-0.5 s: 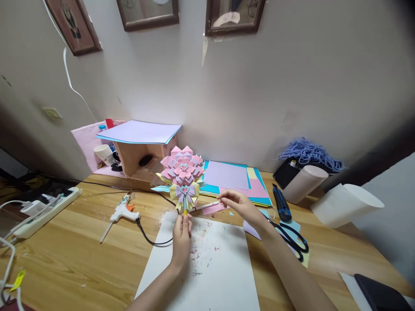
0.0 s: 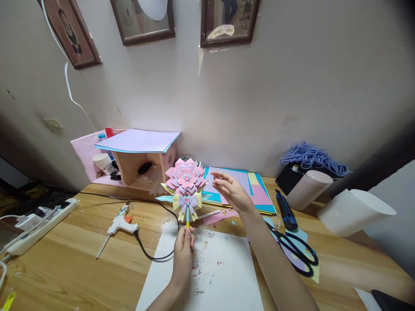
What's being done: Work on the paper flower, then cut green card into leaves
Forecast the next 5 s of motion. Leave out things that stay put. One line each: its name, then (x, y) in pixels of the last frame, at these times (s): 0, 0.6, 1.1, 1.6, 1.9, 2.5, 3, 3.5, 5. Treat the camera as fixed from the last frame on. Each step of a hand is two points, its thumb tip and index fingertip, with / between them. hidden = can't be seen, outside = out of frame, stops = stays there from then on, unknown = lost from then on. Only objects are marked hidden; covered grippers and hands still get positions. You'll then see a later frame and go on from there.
pink paper flower with bow and yellow stem: (186, 187) (193, 188) (200, 192) (202, 192) (205, 193) (204, 192) (202, 192) (203, 192) (198, 189)
left hand: (188, 229)/(195, 233) (195, 232)/(199, 238) (199, 237)/(204, 243) (201, 238)/(207, 245) (202, 239)/(208, 246) (201, 239)/(207, 246) (201, 240)/(207, 245) (200, 239)/(206, 244) (201, 234)/(207, 239)
right hand: (215, 180)/(213, 173) (221, 177)/(220, 174) (218, 178)/(219, 178) (219, 177)/(220, 178) (221, 176)/(222, 178) (220, 177)/(221, 178) (218, 181)/(220, 182) (218, 182)/(220, 182) (208, 193)/(203, 189)

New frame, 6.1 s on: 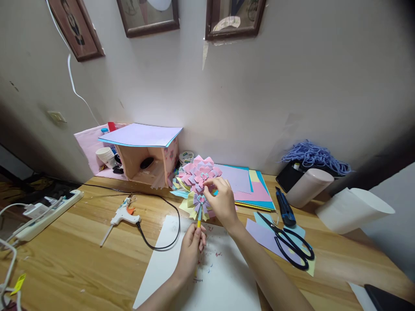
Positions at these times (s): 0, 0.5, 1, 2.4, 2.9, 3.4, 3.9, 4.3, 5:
pink paper flower with bow and yellow stem: (199, 184) (199, 185) (197, 186) (194, 187) (200, 191) (204, 195) stops
tiny pink paper cutout: hidden hidden hidden hidden (229, 185) (209, 179) stops
left hand: (200, 227)/(206, 232) (200, 227)/(205, 233) (200, 228)/(205, 233) (199, 225)/(202, 230) (204, 229)/(206, 236) (207, 234)/(210, 242) stops
right hand: (208, 187)/(203, 186) (209, 186)/(204, 185) (234, 180)/(231, 178) (221, 214)/(219, 214) (232, 188)/(229, 185) (211, 178)/(210, 176) (213, 183)/(211, 178) (211, 182)/(210, 179) (213, 180)/(211, 183)

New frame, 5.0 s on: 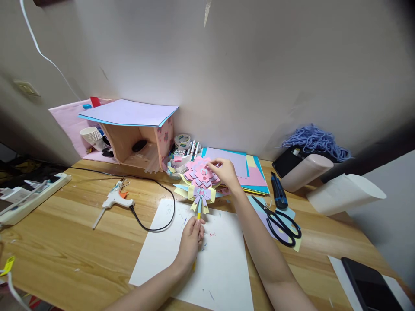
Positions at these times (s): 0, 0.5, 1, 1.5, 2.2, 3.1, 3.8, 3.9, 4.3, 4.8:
right hand: (210, 165)/(207, 167) (208, 166)/(205, 169) (209, 163)/(206, 165) (222, 158)/(218, 159) (211, 168)/(206, 166) (228, 168)/(227, 169) (206, 179)/(204, 181) (207, 177)/(205, 179) (218, 168)/(215, 168) (215, 168)/(211, 168)

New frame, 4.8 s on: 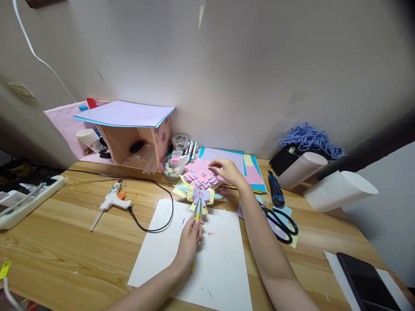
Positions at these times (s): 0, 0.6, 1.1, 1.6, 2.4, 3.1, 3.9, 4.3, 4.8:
pink paper flower with bow and yellow stem: (200, 181) (200, 181) (201, 180) (200, 180) (120, 201) (43, 215) (39, 206) (88, 185) (106, 186)
white hot glue gun: (111, 200) (111, 200) (111, 200) (111, 200) (111, 200) (111, 200) (126, 182) (136, 166) (143, 167)
tiny pink paper cutout: hidden hidden hidden (216, 162) (204, 169) (221, 178) stops
left hand: (200, 218)/(203, 226) (201, 219)/(204, 226) (200, 218)/(204, 226) (199, 218)/(203, 226) (124, 255)/(133, 255) (58, 260)/(75, 258) (59, 248)/(74, 246) (89, 233)/(101, 236) (102, 231)/(113, 235)
right hand: (213, 168)/(209, 168) (213, 169)/(210, 167) (215, 168)/(211, 167) (220, 163)/(217, 162) (203, 174)/(199, 173) (112, 207)/(124, 201) (124, 185)/(120, 194) (128, 177)/(130, 177) (134, 176)/(140, 183)

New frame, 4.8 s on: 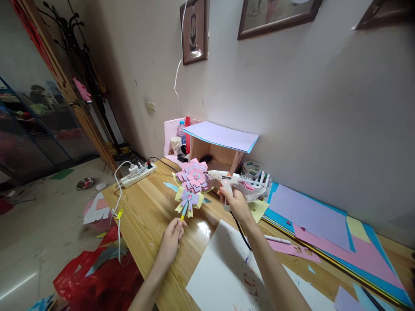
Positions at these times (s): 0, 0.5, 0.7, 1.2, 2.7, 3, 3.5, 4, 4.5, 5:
pink paper flower with bow and yellow stem: (192, 184) (192, 184) (191, 184) (191, 186) (216, 181) (278, 194) (274, 195) (289, 215) (296, 222) (297, 225)
white hot glue gun: (226, 181) (226, 181) (226, 182) (224, 182) (182, 189) stops
tiny pink paper cutout: (303, 229) (303, 229) (303, 229) (303, 229) (303, 229) (303, 229) (304, 224) (340, 216) (333, 224) (328, 228)
left hand: (184, 220)/(186, 227) (184, 220)/(186, 229) (184, 221)/(187, 229) (184, 221)/(186, 228) (207, 231)/(211, 239) (256, 236)/(255, 244) (260, 232)/(258, 239) (266, 247)/(263, 257) (270, 254)/(268, 265) (269, 254)/(269, 266)

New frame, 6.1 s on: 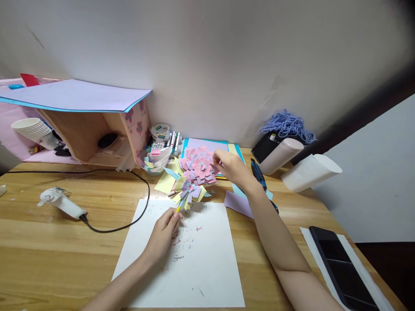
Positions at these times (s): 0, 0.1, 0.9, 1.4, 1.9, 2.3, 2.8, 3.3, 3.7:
pink paper flower with bow and yellow stem: (196, 173) (196, 173) (196, 173) (195, 173) (196, 173) (195, 174) (178, 161) outside outside
left hand: (178, 212)/(182, 221) (179, 213)/(183, 221) (178, 213)/(182, 221) (179, 213)/(183, 221) (179, 212)/(183, 221) (179, 212)/(182, 221) (169, 208)/(173, 217) (42, 255)/(67, 247) outside
right hand: (217, 163)/(216, 165) (216, 163)/(216, 166) (216, 163)/(215, 165) (216, 164)/(213, 165) (218, 165)/(215, 165) (217, 166)/(213, 166) (230, 150)/(226, 147) (146, 217)/(137, 221) (57, 230)/(59, 218)

